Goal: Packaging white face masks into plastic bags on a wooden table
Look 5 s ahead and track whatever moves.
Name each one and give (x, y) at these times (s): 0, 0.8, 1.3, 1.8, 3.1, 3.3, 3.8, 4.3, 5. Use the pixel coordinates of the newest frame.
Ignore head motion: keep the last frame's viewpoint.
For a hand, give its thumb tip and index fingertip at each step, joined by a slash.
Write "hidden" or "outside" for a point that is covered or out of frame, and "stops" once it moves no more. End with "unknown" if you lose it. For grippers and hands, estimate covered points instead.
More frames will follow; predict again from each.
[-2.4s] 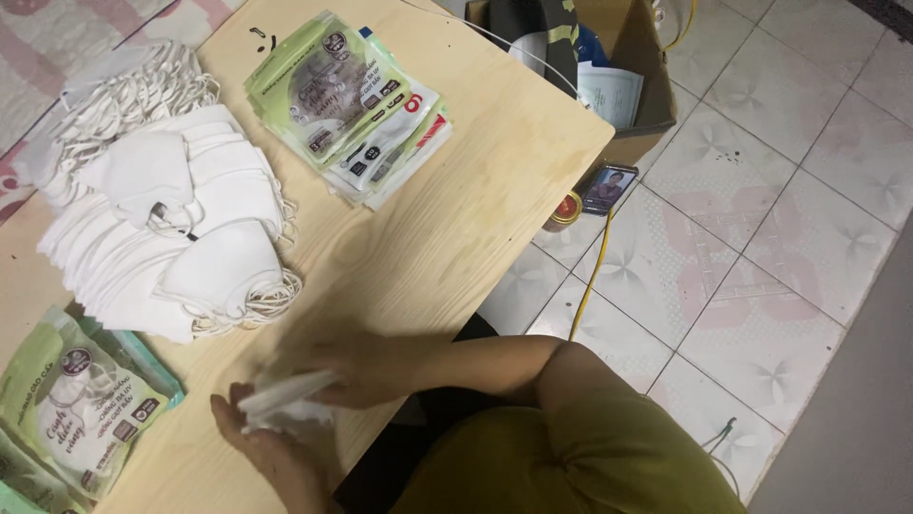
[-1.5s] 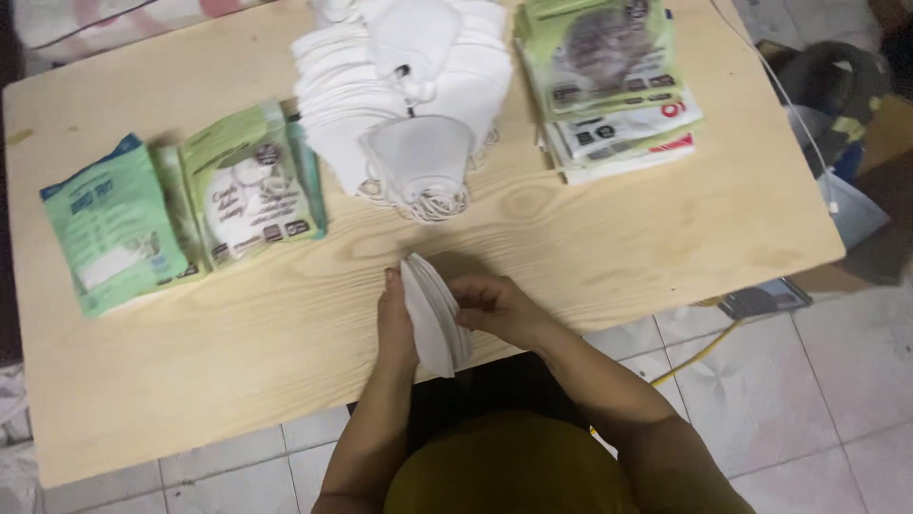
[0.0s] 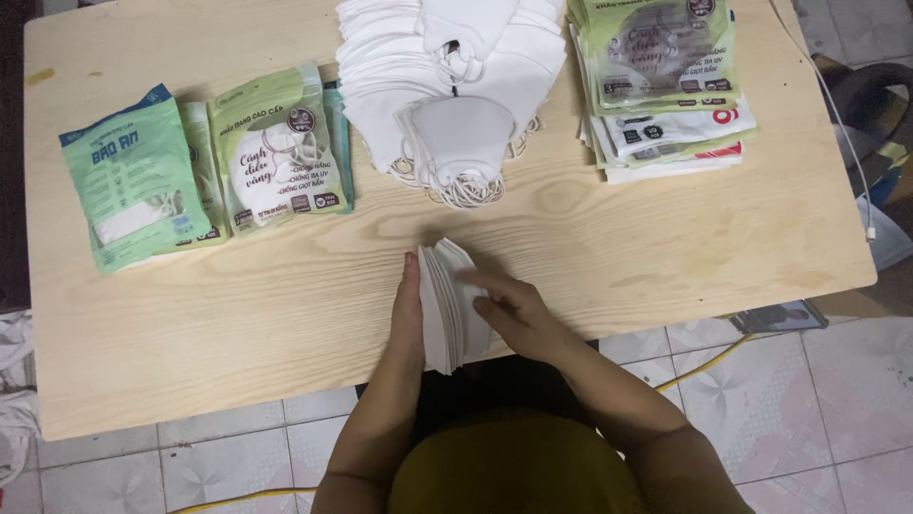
stack of white face masks: (448, 306) (452, 307) (452, 309) (454, 313) (453, 313) (453, 313) (453, 309) (466, 276) (467, 273)
left hand: (416, 256)/(451, 244) (419, 253)/(450, 247) (413, 259)/(440, 247) (419, 261)/(450, 250) (421, 258)/(449, 253) (418, 259)/(446, 252) (418, 260)/(452, 251) (432, 277)/(416, 243) (466, 290)/(464, 245)
right hand: (483, 302)/(465, 278) (464, 323)/(458, 287) (461, 322)/(455, 287) (464, 317)/(452, 286) (473, 305)/(460, 278) (468, 305)/(448, 280) (461, 322)/(452, 276) (494, 279)/(501, 243) (492, 286)/(485, 232)

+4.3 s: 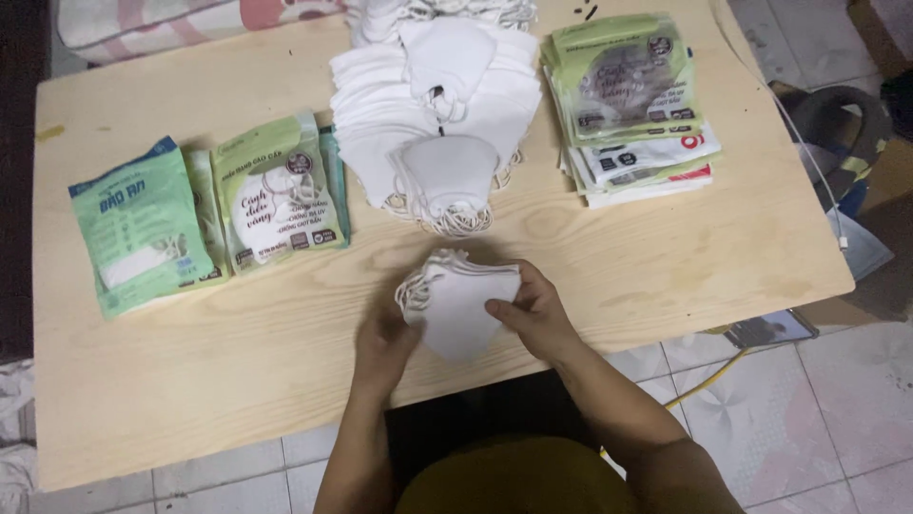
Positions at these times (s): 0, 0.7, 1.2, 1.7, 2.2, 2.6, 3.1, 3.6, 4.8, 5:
stack of white face masks: (458, 303) (459, 300) (367, 298) (303, 316) (185, 388) (161, 410) (317, 350) (524, 266) (499, 287) (445, 316)
light green plastic mask bag: (623, 77) (623, 77) (624, 77) (621, 79) (622, 80) (582, 161) (404, 343) (391, 337) (361, 331) (366, 332)
left hand: (425, 305)/(409, 273) (458, 315)/(454, 273) (391, 322)/(386, 297) (338, 345)/(322, 313) (244, 396)/(213, 360) (224, 412)/(194, 374) (336, 377)/(342, 394) (461, 321)/(420, 277) (411, 324)/(409, 302) (421, 325)/(418, 299)
right hand: (484, 304)/(489, 270) (483, 311)/(474, 260) (642, 144)/(634, 114) (650, 148)/(641, 131) (646, 155)/(633, 149) (583, 195)/(560, 186) (407, 337)/(380, 307) (513, 284)/(520, 254) (498, 304)/(500, 270) (451, 335)/(447, 300)

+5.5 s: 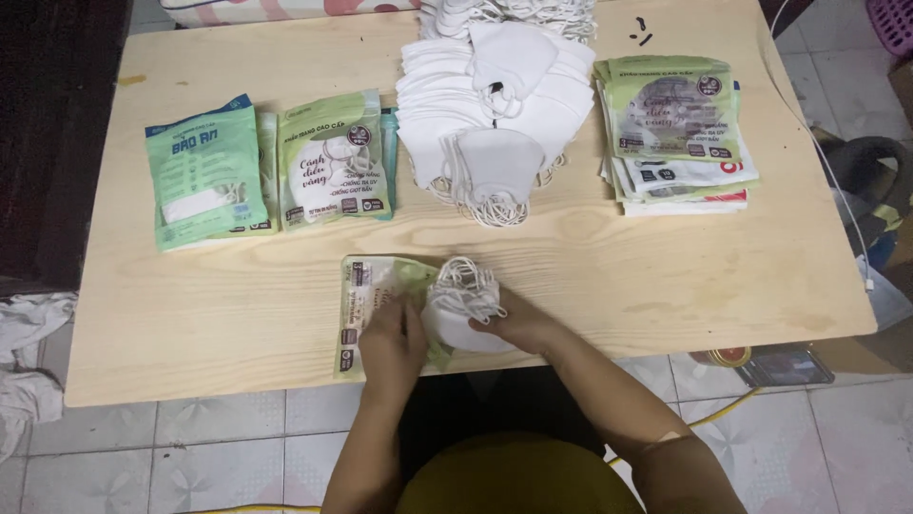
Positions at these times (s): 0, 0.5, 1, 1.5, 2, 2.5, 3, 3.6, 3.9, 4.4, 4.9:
stack of white face masks: (465, 307) (422, 315) (444, 342) (445, 308) (470, 342) (482, 319) (497, 300) (480, 369) (449, 309) (432, 316) (328, 163)
light green plastic mask bag: (395, 316) (428, 318) (454, 334) (447, 291) (467, 333) (479, 305) (501, 279) (480, 369) (450, 289) (430, 297) (331, 142)
left hand: (413, 303)/(415, 298) (474, 341)/(464, 353) (414, 337)/(383, 279) (397, 306)/(392, 301) (430, 308)/(434, 300) (437, 317)/(442, 316) (444, 331)/(450, 330) (470, 313)/(475, 292) (418, 301)/(406, 282) (380, 285)/(380, 277) (292, 300)/(284, 290)
right hand: (470, 323)/(468, 283) (437, 325)/(426, 302) (434, 287)/(426, 262) (511, 242)/(495, 216) (484, 305)/(483, 277) (506, 261)/(508, 254) (550, 239)/(549, 236) (491, 284)/(482, 276) (556, 262)/(485, 257) (466, 323)/(460, 281) (351, 167)/(363, 131)

